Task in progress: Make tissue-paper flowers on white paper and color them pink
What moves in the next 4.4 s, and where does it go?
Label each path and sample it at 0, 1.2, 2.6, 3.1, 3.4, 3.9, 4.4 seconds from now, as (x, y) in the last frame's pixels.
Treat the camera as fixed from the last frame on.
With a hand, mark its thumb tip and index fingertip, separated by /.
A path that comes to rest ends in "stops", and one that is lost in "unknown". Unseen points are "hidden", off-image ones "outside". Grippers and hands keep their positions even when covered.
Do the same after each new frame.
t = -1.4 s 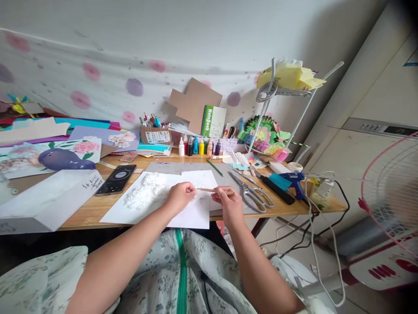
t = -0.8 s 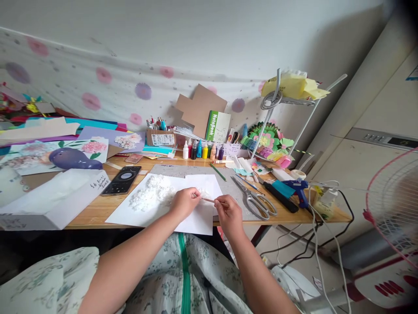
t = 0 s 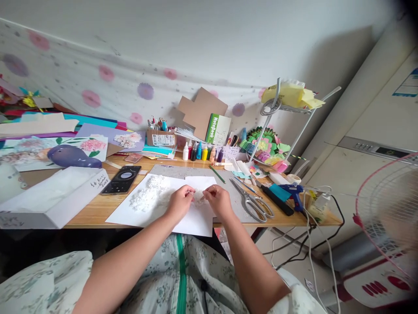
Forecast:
thin wooden stick: (206, 193) (220, 198) (227, 199) (229, 200) stops
small white tissue square: hidden hidden hidden (72, 187) (70, 178) (166, 183) (190, 186)
left hand: (192, 193)/(195, 194) (194, 213)/(203, 205) (85, 182)/(81, 180) (86, 181)/(83, 180) (84, 158)/(79, 162) (167, 178)/(163, 179) (190, 185)/(189, 185)
right hand: (205, 192)/(205, 198) (221, 194)/(218, 198) (228, 195)/(226, 197) (230, 195)/(229, 196) stops

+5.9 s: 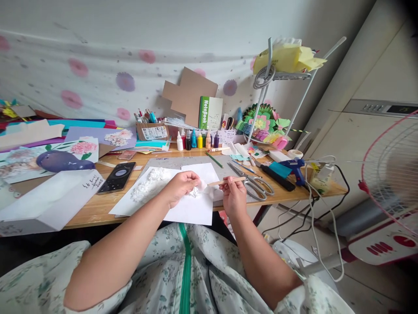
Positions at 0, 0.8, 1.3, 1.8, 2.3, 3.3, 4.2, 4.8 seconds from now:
thin wooden stick: (227, 181) (209, 186) (203, 187) (215, 183) (211, 185) (215, 184) stops
small white tissue square: (202, 185) (202, 187) (195, 184) (196, 188) (194, 188) (195, 188) (198, 187) hidden
left hand: (201, 183)/(199, 185) (199, 185)/(201, 188) (189, 184)/(194, 184) (191, 186)/(195, 186) (192, 192)/(196, 187) (193, 191)/(196, 187) (195, 188)/(195, 187) (184, 178)/(187, 176)
right hand: (229, 177)/(227, 180) (211, 184)/(209, 190) (202, 184)/(201, 191) (214, 179)/(210, 184) (210, 182)/(208, 187) (213, 180)/(210, 185) (209, 181)/(207, 188) (216, 177)/(213, 183)

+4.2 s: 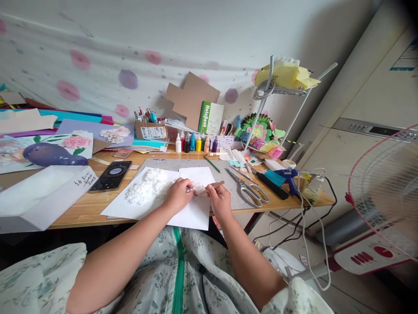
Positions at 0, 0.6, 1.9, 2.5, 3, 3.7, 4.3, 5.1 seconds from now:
thin wooden stick: (211, 188) (214, 189) (219, 186) (215, 188) (204, 192) (212, 191) (217, 189) (223, 187)
small white tissue square: hidden hidden (190, 170) (198, 190) (198, 190) (196, 192) stops
left hand: (192, 191)/(192, 190) (183, 181)/(186, 178) (189, 169)/(187, 171) (196, 192)/(195, 195) (194, 191)/(196, 193) (192, 192)/(195, 194) (191, 195)/(196, 195) (190, 198)/(193, 201)
right hand: (208, 185)/(205, 192) (216, 182)/(211, 188) (219, 181)/(215, 186) (214, 185)/(210, 190) (204, 191)/(200, 196) (211, 187)/(207, 194) (220, 184)/(215, 188) (224, 183)/(219, 186)

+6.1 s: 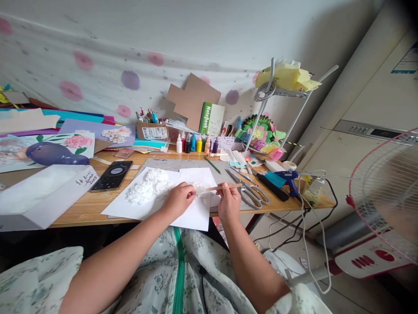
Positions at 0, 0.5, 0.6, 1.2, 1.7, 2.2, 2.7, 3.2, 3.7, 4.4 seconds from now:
thin wooden stick: (223, 188) (209, 190) (206, 191) (201, 193) (196, 194) (203, 191) (224, 188) (244, 186) (235, 186) (220, 182)
left hand: (191, 196)/(194, 199) (188, 196)/(193, 199) (189, 196)/(194, 199) (189, 196)/(194, 199) (190, 196)/(193, 199) (188, 196)/(194, 197) (190, 196)/(198, 192) (199, 208)/(202, 189) (197, 207)/(204, 195) (194, 198)/(202, 190)
right hand: (225, 183)/(220, 186) (208, 187)/(205, 193) (205, 188)/(203, 195) (203, 188)/(200, 196) (198, 190)/(195, 198) (205, 186)/(202, 192) (229, 183)/(222, 187) (242, 181)/(235, 185) (241, 181)/(236, 185) (217, 182)/(212, 185)

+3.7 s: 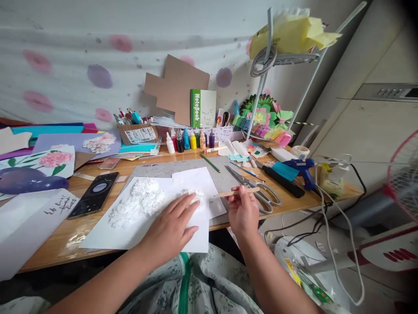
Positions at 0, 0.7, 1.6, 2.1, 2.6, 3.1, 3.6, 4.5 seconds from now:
thin wooden stick: (235, 193) (216, 189) (210, 189) (209, 189) (210, 189) (209, 191) (211, 191) (210, 187)
left hand: (192, 224)/(199, 208) (187, 212)/(197, 199) (186, 212)/(194, 205) (185, 212)/(193, 206) (184, 213)/(192, 206) (184, 213)/(192, 206) (184, 213)/(193, 205) (185, 214)/(192, 197)
right hand: (241, 186)/(237, 191) (212, 189)/(206, 194) (206, 191)/(200, 193) (206, 193)/(199, 189) (207, 193)/(200, 190) (207, 195)/(200, 193) (208, 194)/(201, 193) (207, 188)/(200, 191)

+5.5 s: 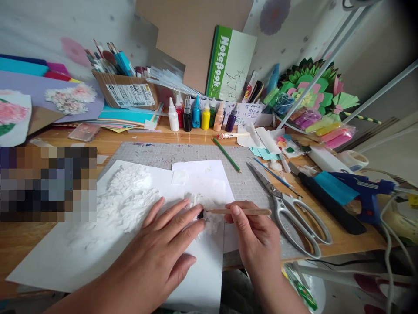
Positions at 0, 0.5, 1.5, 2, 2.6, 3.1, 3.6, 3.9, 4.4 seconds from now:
thin wooden stick: (238, 211) (240, 214) (241, 213) (254, 212) (260, 219) (245, 211) (242, 212) (230, 214) (244, 229)
small white tissue square: (180, 177) (180, 176) (184, 177) (192, 188) (205, 210) (200, 209) (201, 216) (201, 218) (202, 219)
left hand: (186, 247)/(205, 230) (175, 179)/(179, 169) (182, 183)/(180, 180) (191, 187)/(181, 187) (194, 217)/(201, 215) (191, 211)/(196, 214) (192, 216)/(198, 226) (192, 216)/(196, 222) (188, 217)/(197, 223)
right hand: (234, 210)/(226, 217) (232, 212)/(224, 221) (235, 211)/(228, 219) (248, 210)/(243, 215) (251, 218)/(244, 219) (234, 209)/(228, 215) (233, 212)/(227, 220) (222, 212)/(216, 222) (230, 225)/(221, 226)

